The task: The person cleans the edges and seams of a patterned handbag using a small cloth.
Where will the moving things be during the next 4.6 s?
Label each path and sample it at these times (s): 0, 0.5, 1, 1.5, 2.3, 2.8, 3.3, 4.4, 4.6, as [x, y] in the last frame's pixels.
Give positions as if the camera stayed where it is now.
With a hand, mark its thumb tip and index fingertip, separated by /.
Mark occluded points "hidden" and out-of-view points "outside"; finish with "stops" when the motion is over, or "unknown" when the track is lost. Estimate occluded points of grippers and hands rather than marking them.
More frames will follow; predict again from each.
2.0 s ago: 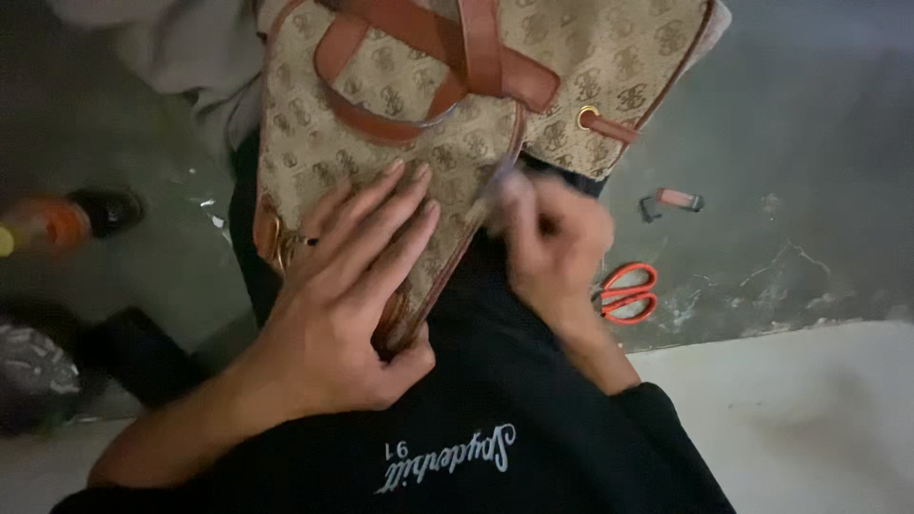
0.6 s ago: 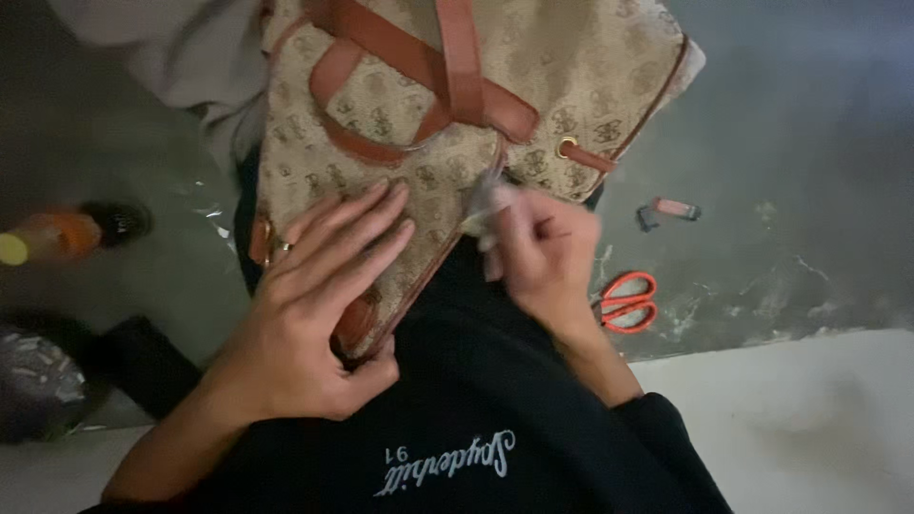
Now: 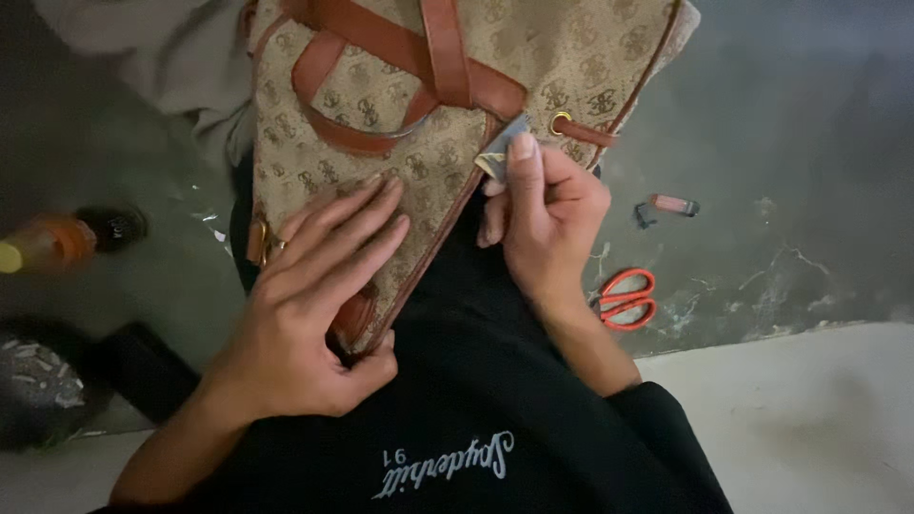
small folded gray cloth: [501, 148] [485, 150] [490, 151] [472, 192] [471, 162] [488, 161] [445, 233] [441, 236] [447, 231]
right hand: [523, 142]/[492, 199] [500, 150]/[484, 210] [495, 165]/[488, 218] [487, 177]/[489, 232] [488, 171]/[489, 224] [481, 182]/[484, 238] [469, 203]/[486, 256] [480, 197]/[498, 244] [478, 191]/[493, 243]

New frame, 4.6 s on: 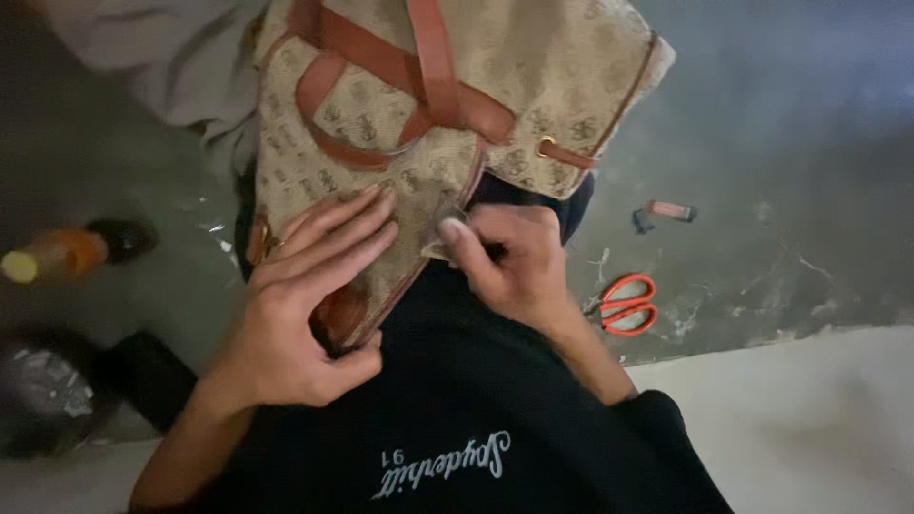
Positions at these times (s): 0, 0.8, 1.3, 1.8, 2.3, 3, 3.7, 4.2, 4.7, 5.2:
beige patterned handbag with brown straps: [414, 146] [412, 138] [401, 146] [401, 149] [403, 149] [395, 157] [407, 154] stops
small folded gray cloth: [441, 233] [620, 169] [568, 284] [433, 319] [482, 355] [621, 236] [610, 229] [601, 225] [478, 259] [454, 248]
left hand: [384, 325]/[399, 222] [366, 338]/[381, 231] [337, 348]/[369, 241] [339, 346]/[370, 238] [355, 337]/[382, 240] [371, 341]/[391, 249] [421, 365]/[421, 249] [412, 291]/[424, 246] [421, 286]/[409, 213] [420, 286]/[411, 212]
right hand: [471, 194]/[487, 244] [642, 177]/[595, 210] [592, 275]/[573, 257] [438, 322]/[461, 312] [490, 346]/[480, 344] [633, 232]/[620, 264] [621, 219]/[608, 258] [616, 216]/[598, 252] [488, 241]/[503, 285] [457, 228]/[487, 274]

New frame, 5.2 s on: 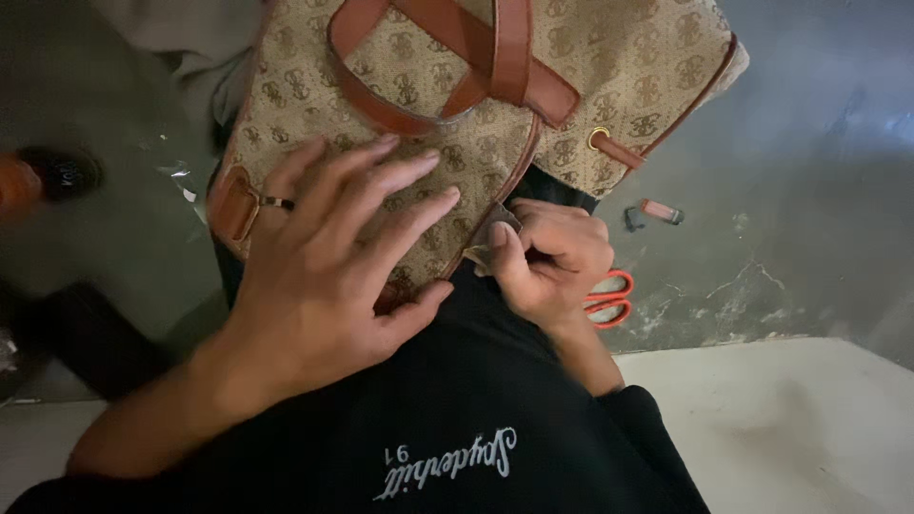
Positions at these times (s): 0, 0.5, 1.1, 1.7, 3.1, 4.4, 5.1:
left hand: [448, 277]/[452, 196] [448, 276]/[452, 195] [450, 275]/[451, 195] [447, 284]/[456, 193] [447, 282]/[454, 188] [448, 299]/[473, 154] [445, 306]/[473, 155]
right hand: [500, 219]/[517, 270] [500, 223]/[510, 270] [504, 208]/[514, 259] [505, 211]/[522, 250] [488, 225]/[521, 262] [493, 197]/[511, 260] [500, 191]/[512, 251]

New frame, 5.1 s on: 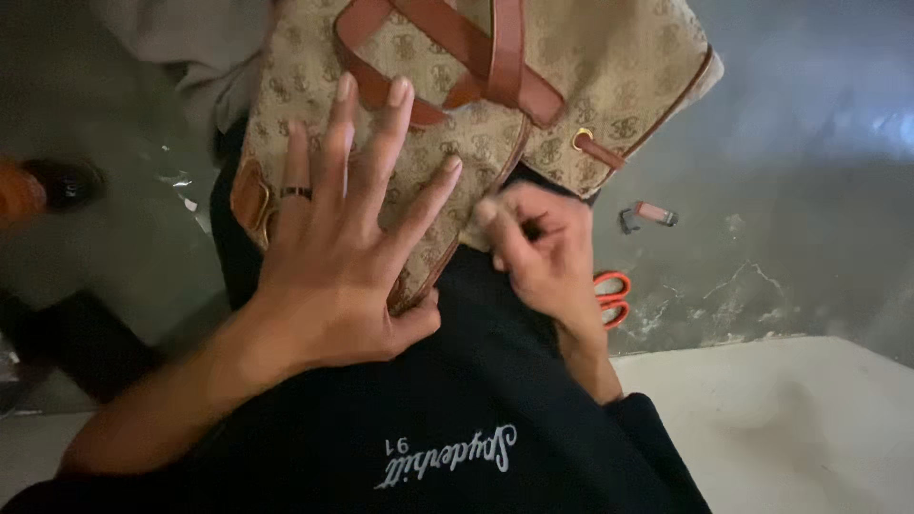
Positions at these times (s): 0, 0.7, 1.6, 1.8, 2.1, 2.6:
small folded gray cloth: [478, 226] [501, 209] [496, 200] [500, 195] [496, 201] [486, 227]
right hand: [492, 189]/[505, 247] [515, 186]/[519, 232] [508, 185]/[514, 224] [514, 180]/[522, 221] [511, 181]/[521, 224] [509, 198]/[515, 228]

